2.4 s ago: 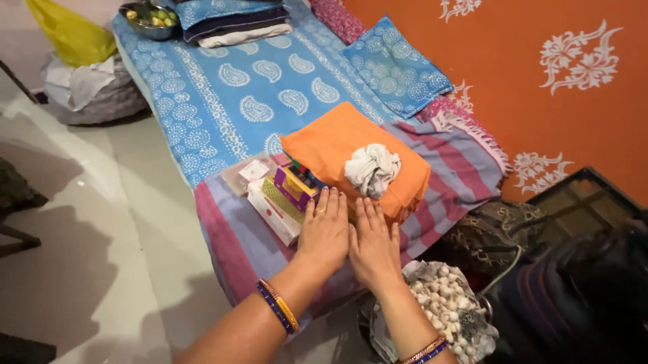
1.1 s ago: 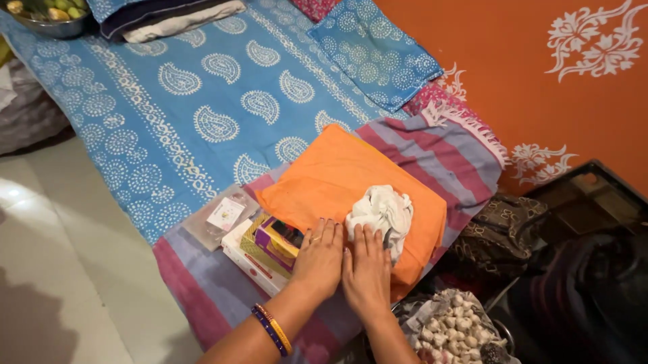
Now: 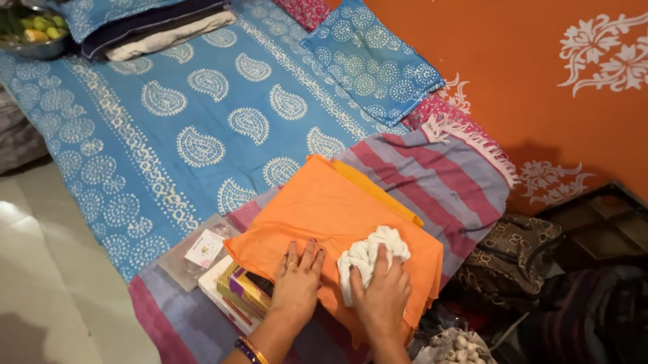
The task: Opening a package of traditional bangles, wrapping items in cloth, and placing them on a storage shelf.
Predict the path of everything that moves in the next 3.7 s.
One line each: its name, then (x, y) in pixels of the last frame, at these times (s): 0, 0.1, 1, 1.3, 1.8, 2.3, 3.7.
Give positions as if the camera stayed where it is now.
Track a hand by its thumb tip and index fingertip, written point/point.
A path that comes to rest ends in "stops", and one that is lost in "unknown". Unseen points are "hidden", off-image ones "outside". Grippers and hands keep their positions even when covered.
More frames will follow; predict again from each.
white wiping cloth: (372, 259) (369, 259) (424, 265) (316, 226) (412, 293) (411, 246) (399, 270)
orange cloth bag: (334, 235) (334, 235) (328, 233) (329, 231) (325, 237) (319, 232) (326, 233)
left hand: (317, 282)/(320, 248) (316, 284)/(319, 250) (260, 244)/(249, 212) (289, 242)/(292, 211) (287, 231)/(265, 192) (281, 224)/(267, 190) (289, 228)/(268, 186)
right hand: (355, 270)/(388, 247) (361, 269)/(382, 244) (401, 285)/(415, 259) (299, 252)/(307, 222) (417, 292)/(423, 274) (396, 256)/(420, 244) (391, 287)/(411, 263)

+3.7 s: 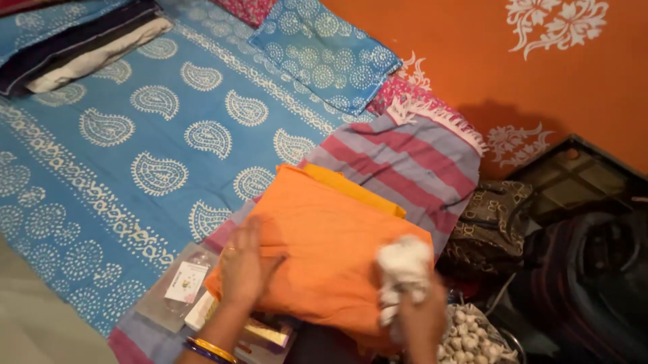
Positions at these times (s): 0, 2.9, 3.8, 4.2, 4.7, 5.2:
white wiping cloth: (404, 275) hidden (256, 254) (391, 219) (421, 246) (469, 314)
orange cloth bag: (324, 253) (326, 239) (334, 237) (327, 242) (319, 242) (330, 246)
left hand: (284, 256)/(253, 215) (249, 252)/(240, 245) (258, 259)/(241, 234) (277, 267)/(271, 229) (319, 291)/(324, 277) (320, 307)/(322, 294)

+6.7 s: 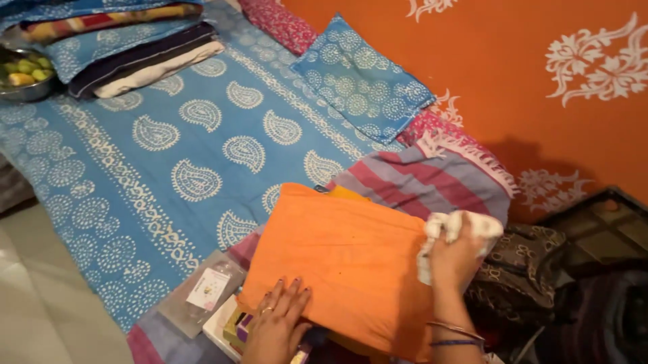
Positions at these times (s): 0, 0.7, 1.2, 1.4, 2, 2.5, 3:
white wiping cloth: (458, 239) (404, 274) (472, 356) (416, 346) (255, 324) (240, 330) (224, 318)
orange cloth bag: (339, 268) (346, 262) (359, 269) (351, 261) (350, 272) (350, 277) (351, 287)
left hand: (308, 326)/(309, 286) (314, 325)/(314, 285) (316, 304)/(302, 279) (388, 356)/(374, 299) (253, 271)/(248, 269) (244, 273)/(238, 274) (213, 269)/(218, 267)
right hand: (432, 238)/(453, 215) (408, 298)/(424, 269) (498, 358)/(501, 351) outside/(440, 356) (438, 312)/(434, 294) (413, 301)/(401, 301) (441, 303)/(422, 304)

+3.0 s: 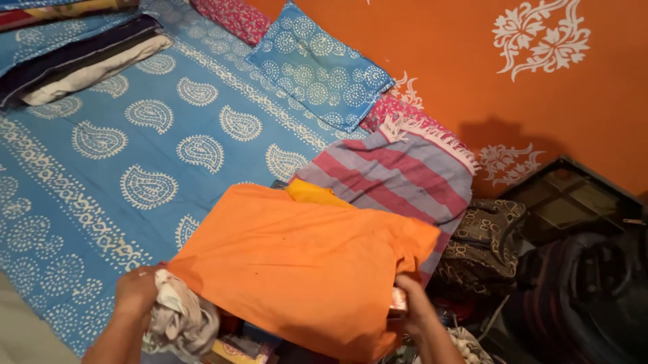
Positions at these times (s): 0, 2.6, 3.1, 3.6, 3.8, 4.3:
white wiping cloth: (182, 318) (253, 273) (240, 300) (239, 299) (253, 286) (315, 257)
orange cloth bag: (309, 271) (309, 305) (343, 197) stops
red and gold bangle box: (396, 300) (379, 247) (338, 254) (338, 251) (339, 249) (329, 254)
left hand: (166, 270)/(172, 268) (252, 205)/(260, 227) (234, 238)/(244, 239) (262, 240)/(248, 243) (260, 234)/(247, 228) (299, 218)/(312, 225)

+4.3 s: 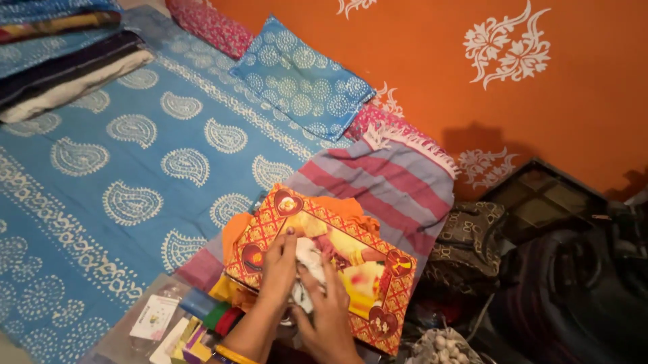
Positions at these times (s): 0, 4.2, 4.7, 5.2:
red and gold bangle box: (322, 268) (309, 293) (326, 259) (314, 270)
left hand: (291, 232)/(304, 239) (212, 261)/(231, 242) (221, 231)/(240, 202) (219, 260)/(234, 232)

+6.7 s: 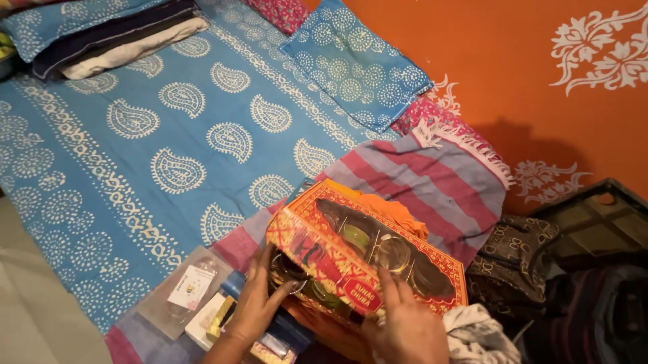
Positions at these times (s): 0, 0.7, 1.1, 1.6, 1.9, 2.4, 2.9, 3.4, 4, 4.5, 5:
white wiping cloth: (478, 336) (493, 330) (506, 331) (513, 334) (511, 335) (509, 334) (509, 329) (513, 333) (510, 336) (507, 339) (515, 318)
gold bangles: (287, 278) (289, 264) (293, 266) (299, 269) (302, 270) (290, 281) (305, 274) (315, 265) (331, 292) stops
left hand: (297, 282)/(267, 240) (290, 267)/(270, 244) (281, 273)/(271, 251) (278, 265)/(278, 258) (284, 274)/(296, 254) (299, 302)/(297, 295) (291, 273)/(291, 266) (296, 268)/(297, 261) (323, 308)/(321, 295) (301, 262)/(310, 225) (281, 177)/(304, 189)
right hand: (367, 322)/(384, 259) (381, 305)/(403, 244) (399, 292)/(421, 237) (408, 291)/(430, 237) (402, 296)/(422, 243) (404, 296)/(424, 244) (408, 293)/(426, 238) (406, 292)/(424, 237) (405, 297)/(428, 249) (397, 300)/(422, 250) (428, 292)/(438, 243)

